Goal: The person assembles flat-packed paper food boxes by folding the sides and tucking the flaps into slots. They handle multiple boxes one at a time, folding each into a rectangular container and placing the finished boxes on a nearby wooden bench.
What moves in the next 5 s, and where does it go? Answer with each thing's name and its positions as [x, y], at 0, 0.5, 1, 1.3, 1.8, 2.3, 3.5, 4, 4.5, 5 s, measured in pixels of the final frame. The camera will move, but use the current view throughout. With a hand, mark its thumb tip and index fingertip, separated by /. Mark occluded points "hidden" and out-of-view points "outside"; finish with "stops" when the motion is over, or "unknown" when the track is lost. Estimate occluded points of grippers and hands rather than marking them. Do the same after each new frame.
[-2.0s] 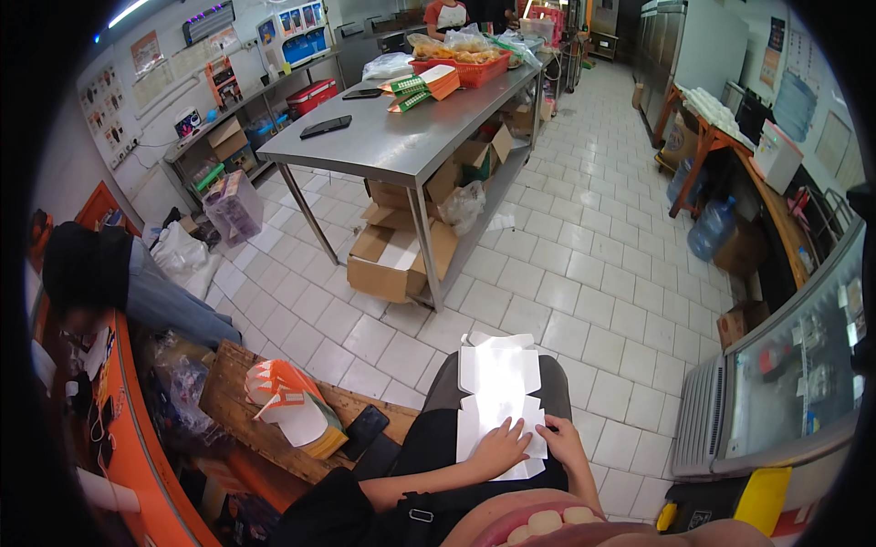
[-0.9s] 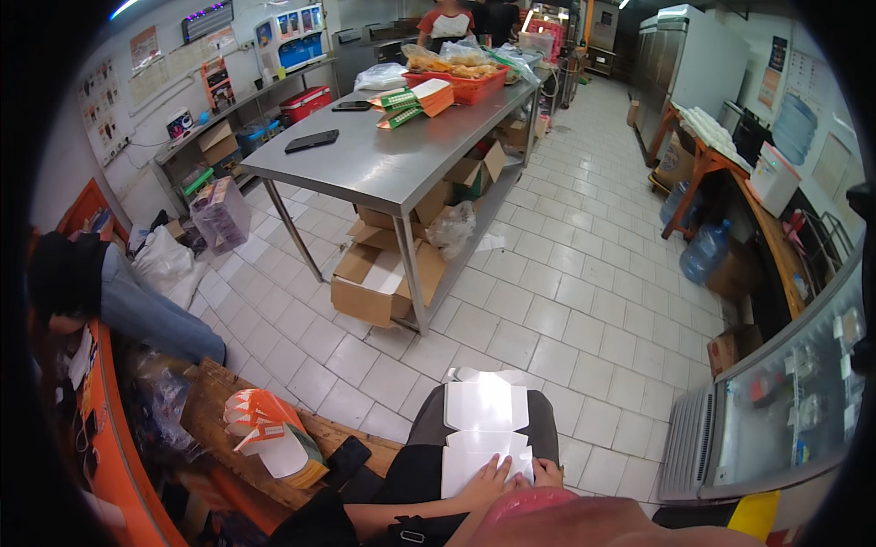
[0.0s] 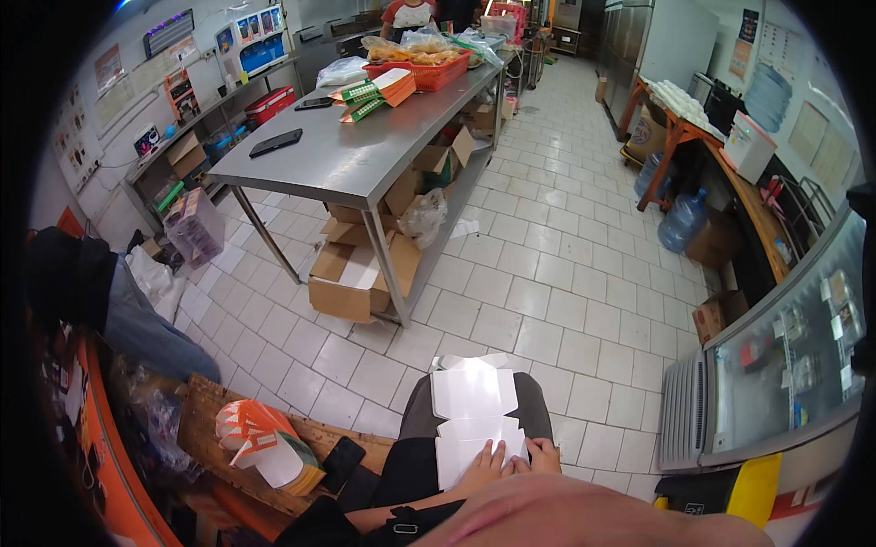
orange, green and white paper food box: [478, 424] [477, 418] [478, 419] [485, 421] [477, 421] [477, 423] [492, 417] [514, 369] [442, 370] [459, 405]
left hand: [508, 478]/[511, 458] [503, 476]/[508, 461] [500, 489]/[508, 479] [518, 483]/[506, 479] [515, 476]/[501, 473] [508, 496]/[505, 487] [519, 494]/[529, 465] [516, 453]/[515, 422] [475, 398]/[468, 389] [502, 414]/[494, 397]
right hand: [516, 458]/[528, 440] [514, 459]/[524, 442] [521, 464]/[528, 470] [533, 458]/[525, 467] [527, 463]/[519, 468] [529, 466]/[524, 469] [530, 498]/[536, 493] [539, 440]/[536, 423] [519, 432]/[518, 422] [543, 409]/[540, 399]

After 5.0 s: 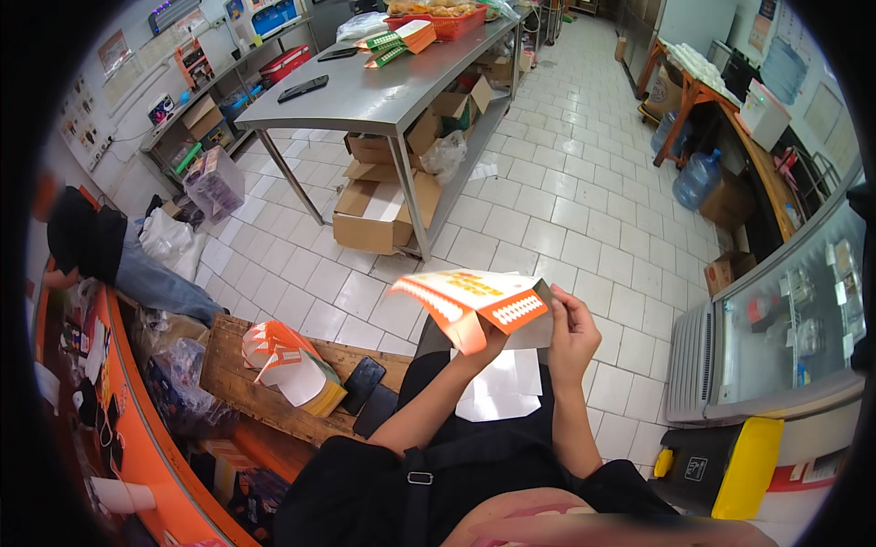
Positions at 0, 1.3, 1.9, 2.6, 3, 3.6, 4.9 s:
orange, green and white paper food box: [479, 298] [515, 283] [512, 314] [474, 303] [464, 302] [472, 302] [442, 276]
left hand: [518, 310]/[511, 292] [547, 336]/[554, 300] [512, 291]/[506, 285] [518, 308]/[512, 295] [519, 318]/[512, 302] [515, 313]/[515, 305] [484, 296]/[482, 290]
right hand: [556, 302]/[553, 294] [542, 308]/[551, 281] [556, 320]/[556, 309] [537, 310]/[525, 290] [531, 309]/[519, 289] [530, 309]/[525, 299] [495, 297]/[488, 281]

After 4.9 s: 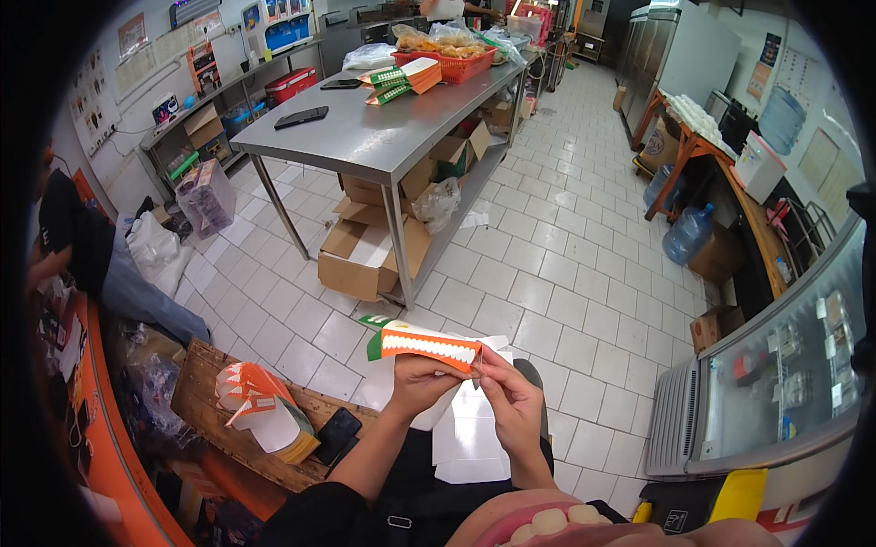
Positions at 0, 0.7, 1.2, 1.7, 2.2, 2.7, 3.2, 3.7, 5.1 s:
orange, green and white paper food box: [427, 353] [438, 368] [484, 350] [486, 381] [475, 388] [464, 383] [429, 390] [409, 366] [472, 396]
left hand: [470, 375]/[469, 370] [484, 377]/[482, 363] [493, 379]/[481, 378] [463, 428]/[458, 426] [487, 433]/[480, 427] [483, 447]/[487, 439] [505, 431]/[495, 423] [525, 396]/[515, 381] [498, 427]/[510, 415]
right hand: [482, 380]/[476, 362] [479, 383]/[493, 372] [471, 399]/[490, 384] [517, 410]/[505, 411] [498, 432]/[489, 429] [505, 427]/[501, 427] [515, 412]/[509, 417] [541, 381]/[527, 383] [531, 382]/[512, 367]

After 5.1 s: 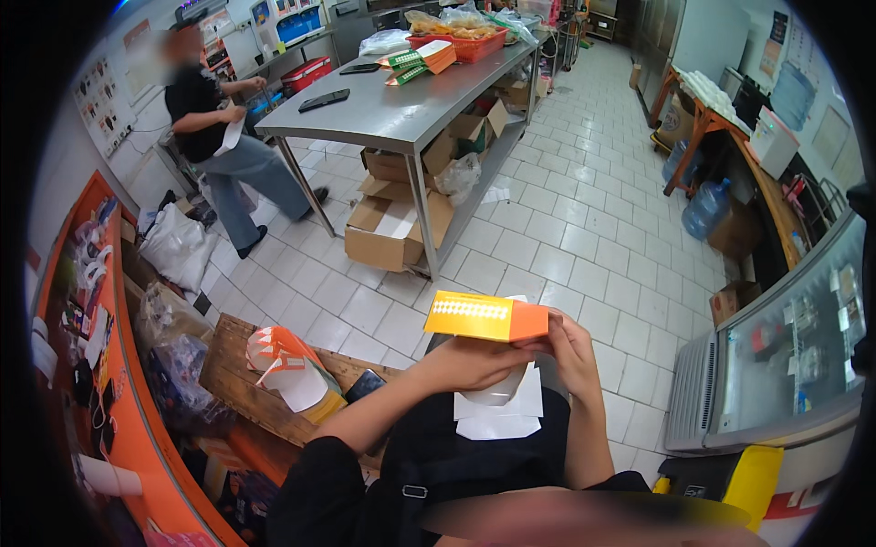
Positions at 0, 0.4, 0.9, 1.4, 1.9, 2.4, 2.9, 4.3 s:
orange, green and white paper food box: [493, 335] [480, 347] [498, 356] [489, 345] [505, 328] [504, 338] [500, 352] [507, 354]
left hand: [517, 367]/[529, 355] [515, 346]/[522, 328] [521, 341]/[514, 313] [525, 341]/[515, 305] [490, 309]/[481, 300] [499, 294]/[498, 287] [520, 312]/[514, 287] [461, 321]/[456, 307]
right hand: [547, 320]/[529, 307] [542, 324]/[532, 320] [539, 333]/[529, 332] [525, 326]/[512, 301] [526, 328]/[526, 316] [554, 307]/[553, 300] [534, 310]/[526, 300] [531, 338]/[528, 328]

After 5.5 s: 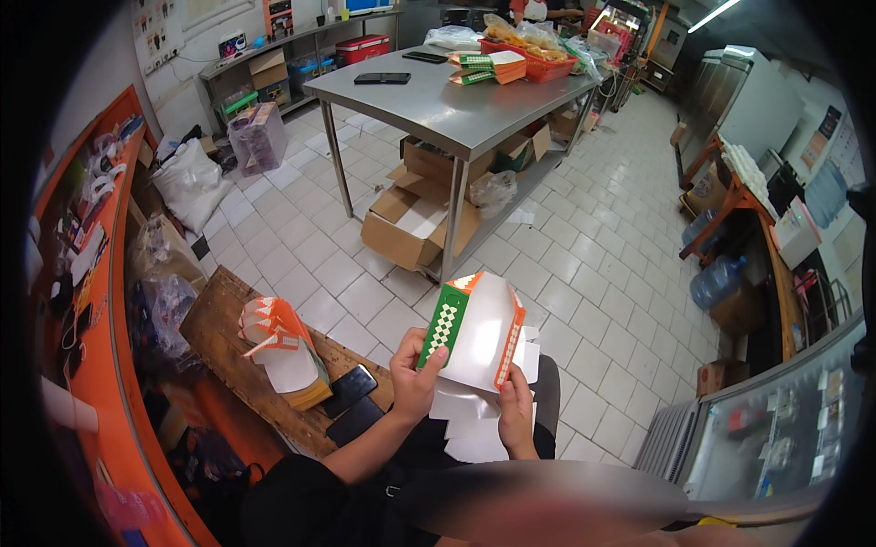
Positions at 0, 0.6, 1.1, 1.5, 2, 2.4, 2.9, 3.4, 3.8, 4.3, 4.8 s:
orange, green and white paper food box: [476, 342] [482, 353] [490, 356] [503, 345] [453, 370] [391, 341] [287, 348] stops
orange, green and white paper food box: [482, 417] [482, 417] [482, 417] [482, 417] [482, 417] [482, 417] [482, 417] [482, 417] [482, 417] [501, 388] [496, 388]
left hand: [444, 348]/[440, 352] [448, 358]/[455, 348] [468, 376]/[480, 366] [469, 370]/[462, 350] [395, 430]/[397, 392] [273, 367]/[261, 351] [261, 337]/[256, 347] [260, 359]/[258, 355] [265, 372]/[232, 378] [509, 478]/[532, 436] [488, 468]/[518, 434]
right hand: [504, 378]/[496, 358] [515, 382]/[497, 373] [514, 384]/[506, 378] [530, 366]/[524, 352] [455, 371]/[450, 378] [383, 358]/[385, 350] [318, 361]/[325, 362] [322, 362]/[314, 335] [344, 379]/[350, 359] [577, 425]/[565, 414] [574, 413]/[572, 402]

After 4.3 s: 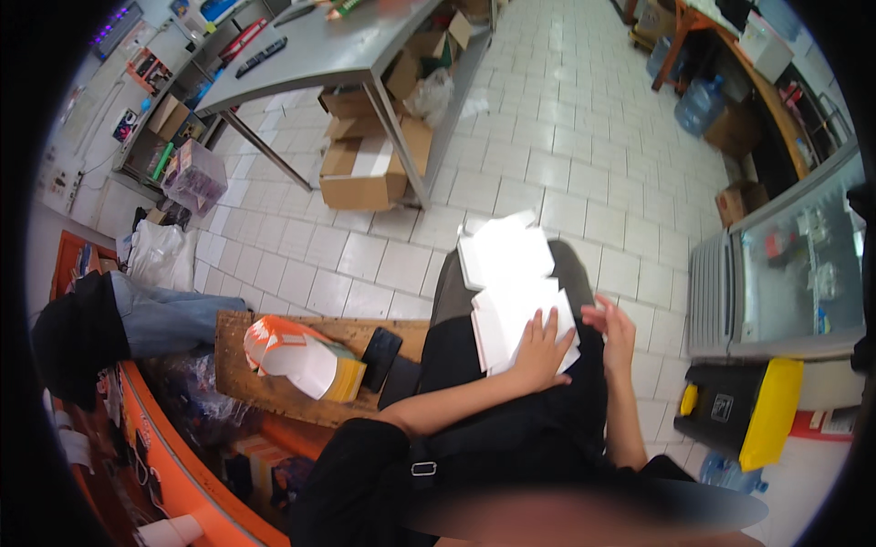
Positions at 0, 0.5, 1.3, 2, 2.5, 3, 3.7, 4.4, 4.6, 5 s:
orange, green and white paper food box: [517, 294] [513, 295] [534, 303] [527, 296] [536, 295] [528, 280] [536, 290] [571, 278] [591, 255] [579, 224]
left hand: [567, 381]/[573, 328] [543, 377]/[558, 330] [530, 333]/[518, 326] [561, 344]/[551, 341] [568, 373]/[569, 360] [562, 331]/[556, 337] [576, 368]/[573, 361] [600, 324]/[602, 322] [618, 325]/[618, 317] [614, 321]/[615, 299]
right hand: [613, 304]/[597, 295] [605, 295]/[599, 281] [740, 502]/[737, 514] [571, 323]/[556, 327] [568, 340]/[564, 334] [576, 325]/[574, 328] [594, 324]/[589, 323] [618, 313]/[607, 317] [636, 314]/[627, 320] [644, 301]/[634, 306]

